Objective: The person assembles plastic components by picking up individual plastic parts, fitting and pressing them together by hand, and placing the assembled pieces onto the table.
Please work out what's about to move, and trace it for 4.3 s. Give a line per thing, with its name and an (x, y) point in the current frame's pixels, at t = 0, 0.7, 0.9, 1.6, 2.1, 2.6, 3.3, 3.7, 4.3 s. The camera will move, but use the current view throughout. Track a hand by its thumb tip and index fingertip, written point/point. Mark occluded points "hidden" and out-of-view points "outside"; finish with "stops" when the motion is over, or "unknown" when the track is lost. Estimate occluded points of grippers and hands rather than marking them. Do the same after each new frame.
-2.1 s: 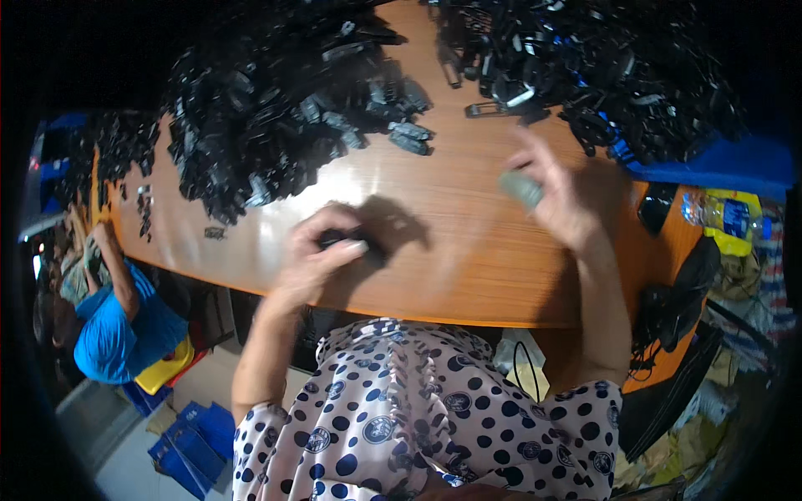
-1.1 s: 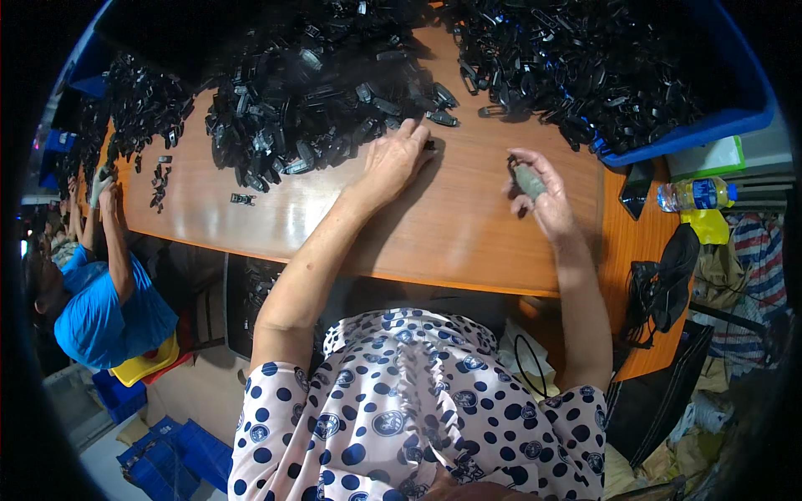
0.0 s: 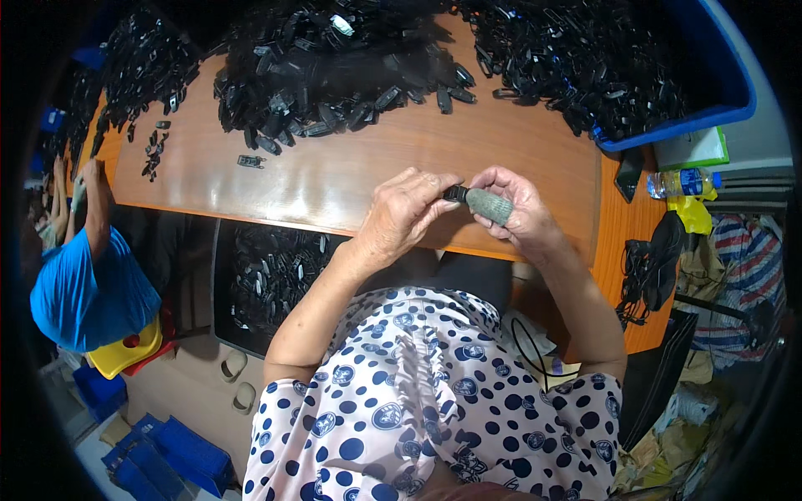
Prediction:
black plastic clip body: (452, 193) (506, 166) (493, 155) hidden hidden hidden hidden hidden hidden
black plastic loop lever: (466, 195) (513, 185) (500, 174) hidden hidden hidden hidden hidden hidden
black plastic clip body: (444, 99) (444, 99) (444, 99) (443, 96) (451, 139) (463, 179) (494, 168) (490, 155) hidden
black plastic loop lever: (506, 94) (506, 94) (506, 94) (497, 98) (497, 133) (482, 181) (516, 186) (496, 167) hidden
left hand: (450, 203)/(455, 178) (504, 169)/(510, 165) (500, 154)/(508, 154) (428, 110)/(443, 101) (462, 152)/(456, 135) (460, 187)/(461, 167) (501, 184)/(498, 169) (490, 137)/(491, 141) (441, 110)/(449, 101)
right hand: (479, 202)/(474, 186) (518, 175)/(491, 145) (501, 166)/(488, 139) (514, 100)/(503, 90) (514, 136)/(509, 125) (496, 180)/(495, 169) (518, 174)/(493, 149) (503, 155)/(493, 125) (535, 115)/(529, 99)

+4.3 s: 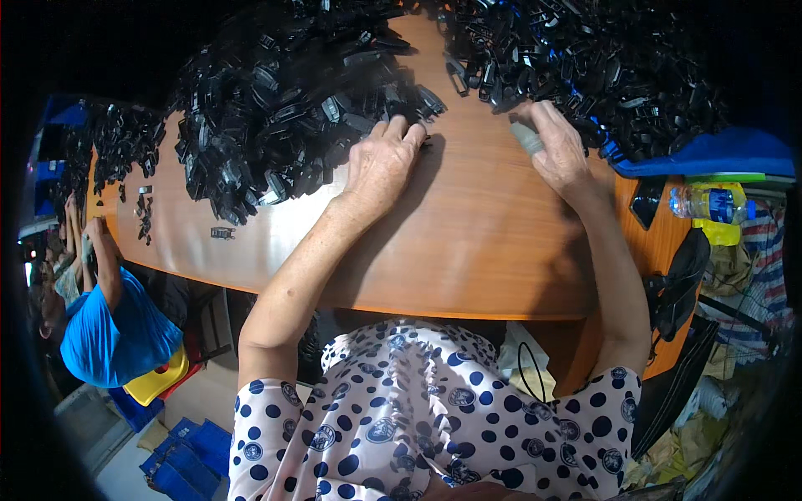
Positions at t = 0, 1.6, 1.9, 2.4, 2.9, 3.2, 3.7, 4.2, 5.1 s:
black plastic clip body: (420, 130) (387, 315) (329, 313) (268, 320) (256, 358) (282, 307) (411, 241) hidden hidden
black plastic loop lever: (519, 118) (372, 341) (307, 333) (251, 348) (225, 352) (260, 321) (391, 252) hidden hidden
black plastic clip body: (222, 233) (222, 233) (222, 233) (222, 233) (222, 233) (222, 233) (222, 233) (222, 233) (201, 221)
black plastic loop lever: hidden (486, 147) (486, 147) (486, 147) (486, 147) (486, 147) (486, 147) (486, 147) (497, 134)
left hand: (407, 147)/(416, 134) (387, 323)/(370, 319) (332, 323)/(326, 303) (263, 326)/(271, 310) (241, 342)/(253, 325) (296, 316)/(282, 296) (401, 246)/(394, 239) (403, 250)/(393, 238) (221, 231)/(218, 214)
right hand: (529, 135)/(519, 115) (402, 319)/(402, 309) (329, 313)/(342, 304) (255, 324)/(257, 303) (241, 346)/(236, 314) (289, 317)/(280, 282) (419, 207)/(406, 186) (417, 188)/(401, 160) (512, 147)/(505, 123)

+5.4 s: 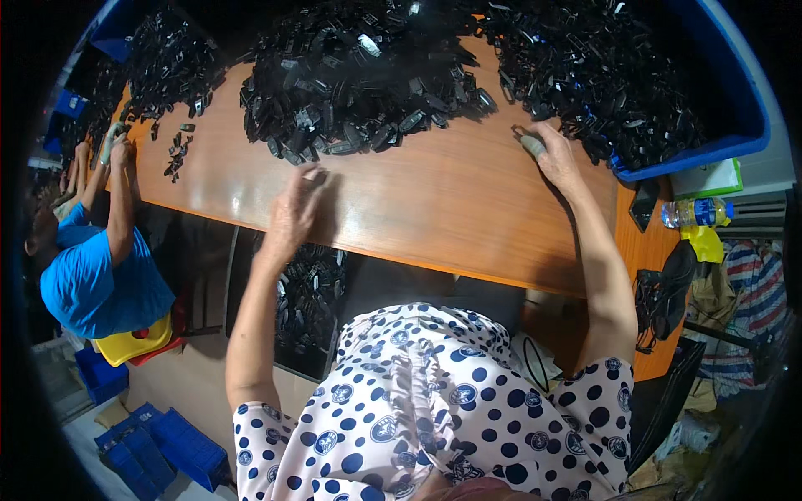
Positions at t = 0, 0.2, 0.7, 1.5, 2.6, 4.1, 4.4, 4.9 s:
black plastic clip body: (313, 175) (406, 193) (472, 215) (477, 215) (505, 211) (516, 183) (485, 144) hidden
black plastic loop lever: (521, 133) (495, 164) (488, 214) (489, 220) (508, 223) (525, 183) (486, 153) hidden
black plastic loop lever: hidden (560, 132) (560, 132) (560, 132) (560, 132) hidden (558, 136) (541, 144)
left hand: (320, 186)/(320, 172) (405, 198)/(406, 186) (469, 223)/(482, 194) (473, 227)/(479, 204) (504, 201)/(512, 197) (511, 194)/(505, 180) (478, 121)/(483, 127) (459, 94)/(470, 87)
right hand: (525, 142)/(527, 129) (505, 167)/(497, 161) (501, 223)/(495, 205) (502, 214)/(497, 206) (508, 216)/(494, 183) (552, 152)/(546, 137) (570, 149)/(561, 138) (543, 156)/(543, 142)

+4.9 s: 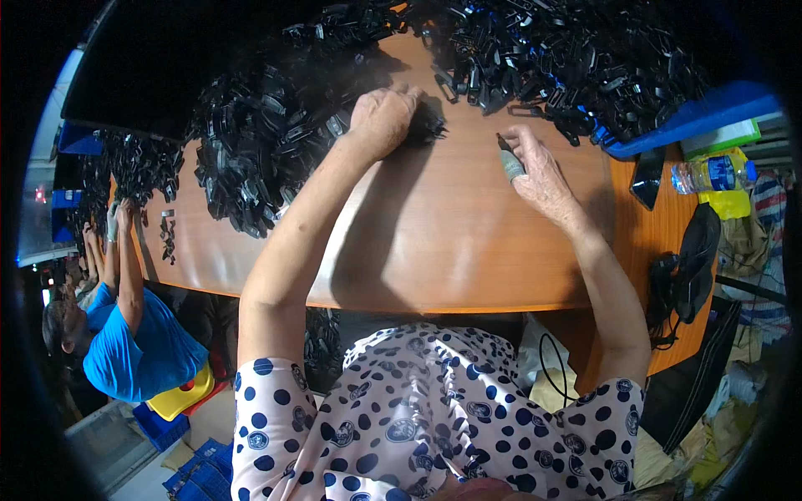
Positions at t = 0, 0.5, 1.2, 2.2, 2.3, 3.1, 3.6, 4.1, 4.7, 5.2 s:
black plastic clip body: hidden (463, 204) (479, 232) (433, 276) (424, 278) (375, 295) (375, 304) (352, 320) hidden hidden
black plastic loop lever: (504, 143) (509, 205) (505, 256) (420, 302) (405, 303) (343, 317) (350, 344) (341, 355) hidden hidden
left hand: (398, 108)/(410, 95) (401, 194)/(406, 182) (474, 225)/(486, 218) (427, 291)/(428, 271) (418, 291)/(418, 272) (374, 308)/(370, 294) (372, 319)/(382, 299) (348, 327)/(364, 298) (378, 247)/(370, 235) (402, 218)/(393, 216)
right hand: (510, 156)/(507, 138) (516, 210)/(511, 193) (509, 254)/(505, 231) (449, 276)/(449, 268) (437, 279)/(438, 272) (375, 294)/(383, 291) (374, 318)/(362, 294) (364, 337)/(348, 292) (560, 147)/(563, 129) (550, 140)/(550, 129)

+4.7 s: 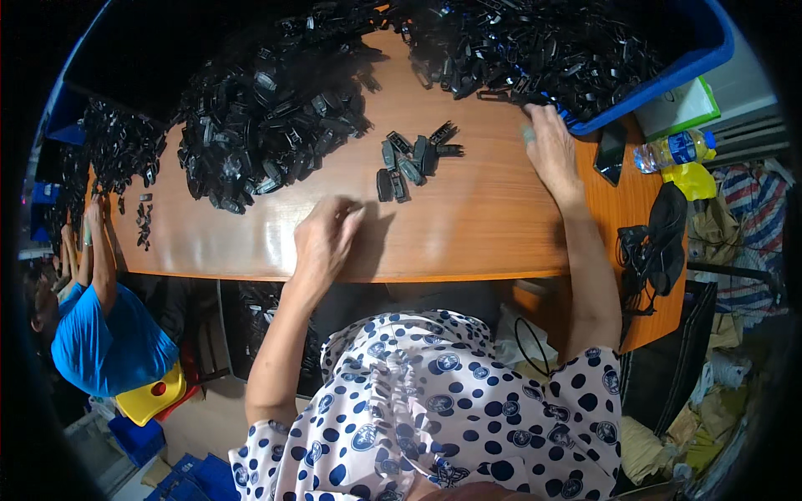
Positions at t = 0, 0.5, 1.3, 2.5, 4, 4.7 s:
black plastic clip body: (383, 185) (376, 181) (382, 227) (369, 228) (442, 218) hidden
black plastic loop lever: hidden (507, 113) (444, 166) (383, 225) (451, 228) hidden
left hand: (357, 215)/(349, 204) (380, 191)/(371, 190) (390, 233)/(393, 221) (375, 237)/(375, 221) (444, 215)/(452, 215) (387, 199)/(394, 185)
right hand: (528, 128)/(530, 112) (519, 122)/(518, 112) (443, 179)/(434, 149) (391, 226)/(385, 213) (457, 226)/(449, 185) (522, 119)/(521, 107)

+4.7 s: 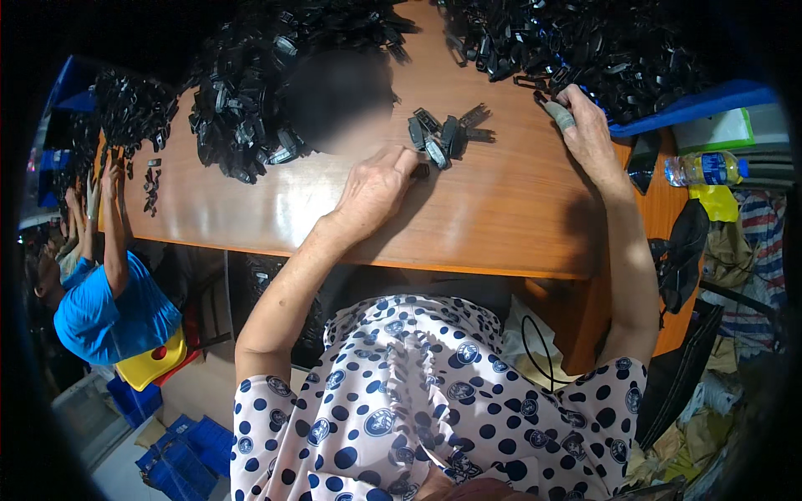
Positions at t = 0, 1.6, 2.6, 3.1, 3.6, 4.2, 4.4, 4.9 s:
black plastic clip body: (420, 170) (434, 226) (447, 243) (384, 242) (274, 289) hidden hidden hidden
black plastic loop lever: (541, 99) (451, 227) (459, 244) (399, 254) hidden hidden hidden hidden
black plastic clip body: (436, 152) (436, 152) (436, 152) (436, 152) (436, 152) (433, 144) (435, 153) (421, 206)
black plastic loop lever: hidden (544, 107) (544, 107) (544, 107) (544, 107) (533, 112) (530, 113) (441, 215)
left hand: (406, 180)/(416, 166) (429, 235)/(438, 210) (449, 256)/(448, 237) (391, 257)/(405, 244) (286, 292)/(274, 276) (424, 158)/(437, 146) (418, 169)/(425, 155) (426, 219)/(425, 195)
right hand: (557, 111)/(557, 98) (463, 230)/(457, 212) (464, 239)/(460, 235) (399, 265)/(370, 217) (469, 201)/(471, 163) (546, 108)/(533, 79) (531, 124)/(527, 105) (466, 209)/(466, 188)

